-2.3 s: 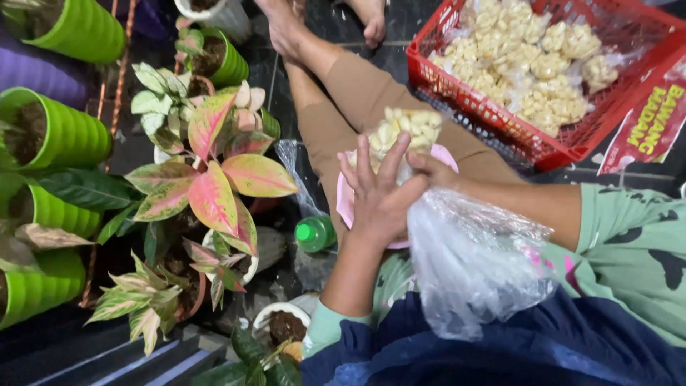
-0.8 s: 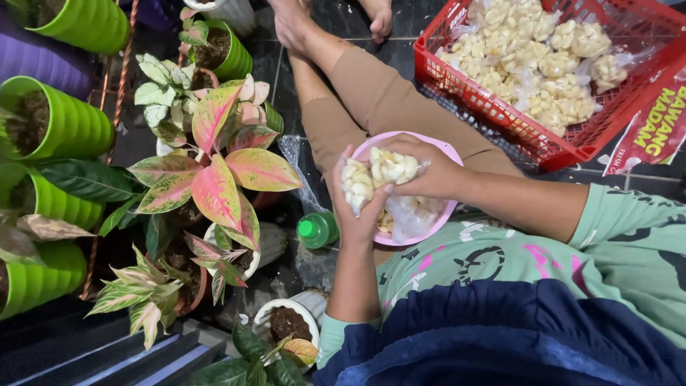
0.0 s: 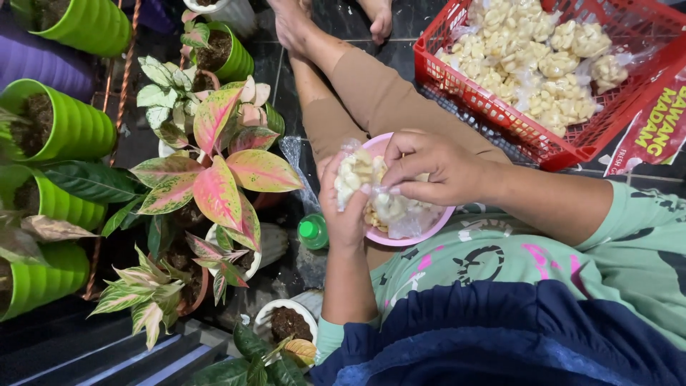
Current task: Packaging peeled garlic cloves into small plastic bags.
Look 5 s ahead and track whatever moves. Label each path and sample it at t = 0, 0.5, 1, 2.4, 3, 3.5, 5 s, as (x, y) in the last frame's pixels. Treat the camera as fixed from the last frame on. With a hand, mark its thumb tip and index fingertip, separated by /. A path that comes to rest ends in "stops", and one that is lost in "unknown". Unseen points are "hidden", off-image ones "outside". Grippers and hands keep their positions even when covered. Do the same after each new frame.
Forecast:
bunch of clear plastic garlic bags: (381, 191) (389, 192) (394, 193) (355, 206) (390, 199) (372, 198) (357, 228)
left hand: (364, 188)/(342, 150) (353, 180)/(362, 173) (375, 184)/(383, 179) (300, 209)/(322, 215) (406, 211)/(378, 199) (389, 205)/(371, 193) (359, 255)/(358, 253)
right hand: (389, 187)/(381, 187) (387, 179)/(379, 181) (386, 195)/(374, 158) (411, 181)/(419, 175) (405, 165)/(419, 170) (408, 178)/(407, 177) (411, 164)/(406, 152)

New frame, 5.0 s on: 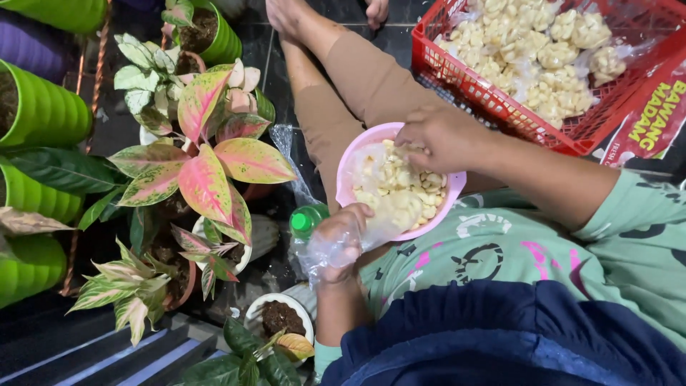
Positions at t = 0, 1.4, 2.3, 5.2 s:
bunch of clear plastic garlic bags: (354, 225) (398, 187) (373, 184) hidden
left hand: (357, 254)/(355, 251) (405, 202)/(391, 192) (382, 173)/(367, 169) (361, 183)/(363, 158)
right hand: (409, 159)/(404, 147) (422, 139)/(420, 143) (419, 167)/(420, 165) outside

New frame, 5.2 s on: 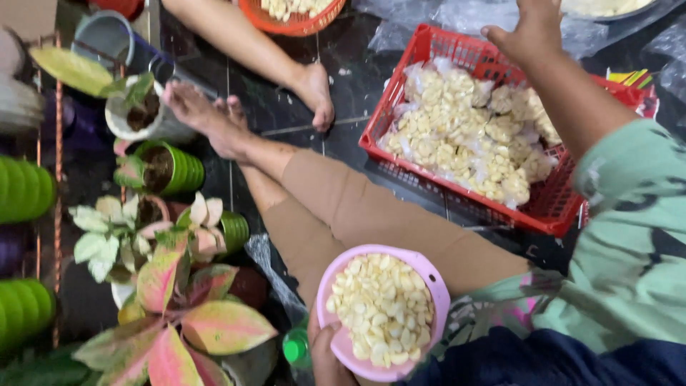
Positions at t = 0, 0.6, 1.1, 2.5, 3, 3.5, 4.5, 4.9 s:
pink plastic bowl: (382, 311) (389, 328) (405, 315) outside hidden hidden (381, 319) (382, 309)
left hand: (339, 325)/(337, 281) (358, 378)/(328, 313) (377, 343)/(336, 298) (386, 218)/(384, 203) (381, 213)/(382, 202) (386, 216)/(383, 200) (337, 322)/(338, 296) (341, 321)/(324, 296)
right hand: (485, 35)/outside (449, 305)/(427, 271) (449, 318)/(408, 286) outside unknown

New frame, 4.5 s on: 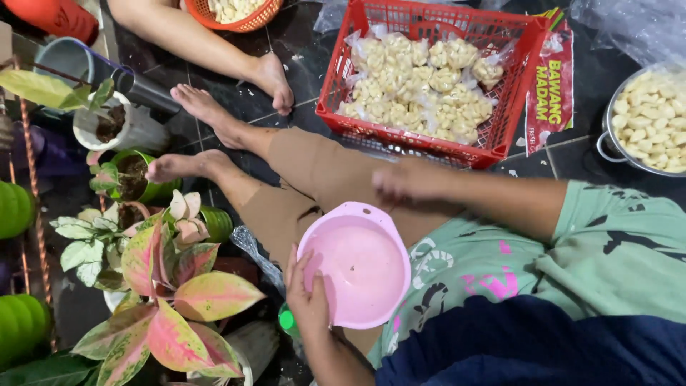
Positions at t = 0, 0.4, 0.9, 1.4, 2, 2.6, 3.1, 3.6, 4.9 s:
pink plastic bowl: (353, 265) (355, 258) (354, 250) (352, 251) (341, 253) stops
small clear bags of garlic: hidden hidden (384, 52) (416, 67) (348, 258) (338, 263) (342, 257) (348, 271) (357, 248)
left hand: (315, 278)/(312, 253) (320, 277)/(301, 258) (322, 262)/(304, 244) (309, 276)/(290, 260) (329, 261)/(317, 242) (337, 268)/(331, 246) (336, 269)/(338, 264) (331, 267)/(312, 275) (354, 260)/(346, 267)
right hand: (375, 179)/(375, 188) (380, 79)/(387, 43) (364, 59)/(372, 53) (423, 50)/(426, 67) (349, 253)/(341, 251) (331, 257)/(316, 254) (323, 204)/(316, 205) (359, 251)/(346, 244) (346, 218)/(341, 214)

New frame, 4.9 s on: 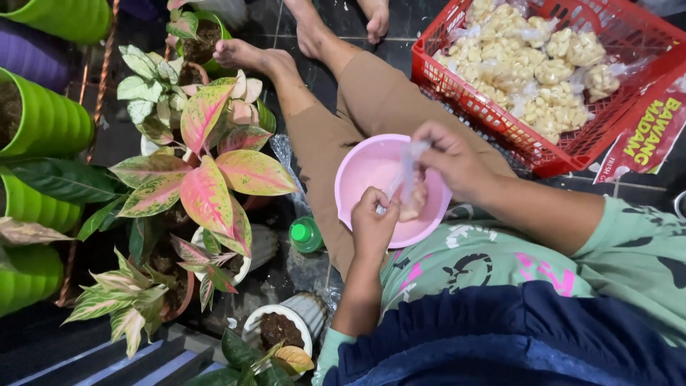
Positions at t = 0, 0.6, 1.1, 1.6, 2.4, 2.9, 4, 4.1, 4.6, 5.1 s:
small clear bags of garlic: (406, 191) (391, 202) (355, 196) (347, 198) (342, 206) (336, 199) (357, 241) (356, 229) (371, 219) (393, 167)
small clear bag of garlic: hidden hidden (503, 66) (508, 78) (390, 193) (380, 187) (369, 206) (372, 204) (380, 215) (396, 169)
left hand: (395, 203)/(386, 205) (394, 212)/(390, 198) (380, 200)/(390, 214) (364, 196)/(371, 218) (389, 199)/(370, 182) (372, 190)/(368, 185) (391, 212)/(389, 214) (392, 215)/(390, 217) (398, 199)/(397, 184) (409, 217)/(394, 177)
right hand: (413, 157)/(410, 152) (393, 211)/(392, 203) (489, 72)/(500, 50) (500, 93)/(513, 62) (410, 170)/(391, 167) (414, 180)/(415, 186) (409, 211)/(383, 187) (405, 211)/(388, 194) (389, 214)/(374, 198) (383, 194)/(379, 201)

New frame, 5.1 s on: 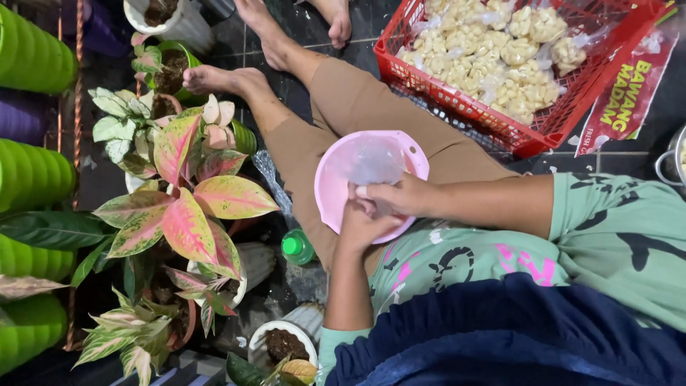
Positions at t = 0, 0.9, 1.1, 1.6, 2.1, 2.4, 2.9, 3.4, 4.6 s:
small clear bags of garlic: (370, 169) (323, 192) (323, 196) (352, 182) (348, 171) (334, 184) (361, 191) (380, 155) (330, 192)
small clear bag of garlic: (373, 172) (345, 195) (339, 199) (357, 186) (354, 178) (343, 185) (364, 193) (382, 161) (341, 194)
small clear bag of garlic: hidden (544, 46) (485, 52) (389, 194) (373, 188) (358, 179) (370, 195) (385, 171) (353, 194)
left hand: (394, 216)/(374, 179) (352, 194)/(360, 206) (348, 193)/(360, 193) (387, 198)/(367, 184) (396, 190)/(378, 173) (393, 190)/(379, 173) (373, 198)/(349, 161) (338, 187)/(309, 164) (354, 186)/(368, 187)
right hand: (362, 199)/(360, 206) (528, 39)/(521, 40) (504, 28)/(496, 28) (372, 183)/(371, 183) (366, 173)/(350, 172) (392, 148)/(366, 116) (363, 204)/(368, 182) (363, 177)/(359, 159) (376, 181)/(342, 140)

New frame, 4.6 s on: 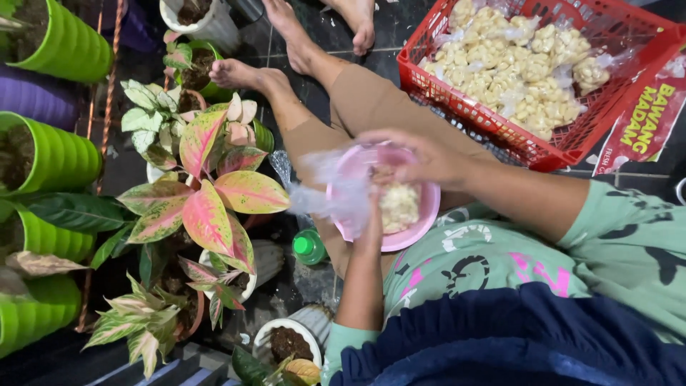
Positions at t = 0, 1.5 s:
small clear bags of garlic: (348, 195) (400, 163)
small clear bag of garlic: (359, 198) (410, 157)
small clear bag of garlic: (370, 198) (415, 152)
left hand: (371, 191)/(384, 193) (334, 193)/(315, 183)
right hand: (395, 187)/(364, 145) (450, 156)/(425, 118)

